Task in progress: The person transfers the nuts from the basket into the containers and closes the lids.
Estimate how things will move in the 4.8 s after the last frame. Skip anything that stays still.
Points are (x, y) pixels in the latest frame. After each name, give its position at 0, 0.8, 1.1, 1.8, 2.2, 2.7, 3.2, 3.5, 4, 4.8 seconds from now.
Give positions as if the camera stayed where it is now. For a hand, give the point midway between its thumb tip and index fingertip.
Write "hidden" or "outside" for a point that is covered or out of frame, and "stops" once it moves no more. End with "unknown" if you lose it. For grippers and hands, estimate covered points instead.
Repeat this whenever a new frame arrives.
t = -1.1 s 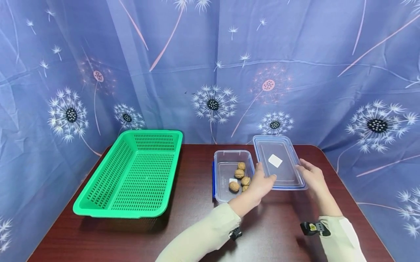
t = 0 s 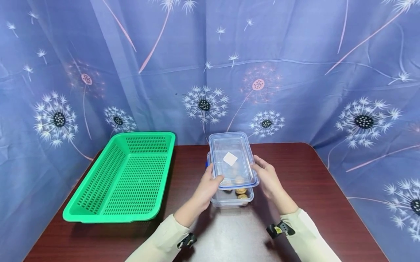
clear plastic lid with blue rim: (232, 159) (227, 148) (229, 144) (229, 145) (232, 155) (230, 164) (229, 170) (229, 173) stops
left hand: (219, 169) (209, 153) (210, 150) (209, 151) (208, 156) (211, 161) (213, 166) (213, 169) stops
right hand: (255, 160) (250, 148) (252, 144) (257, 145) (257, 149) (250, 156) (248, 160) (247, 163) stops

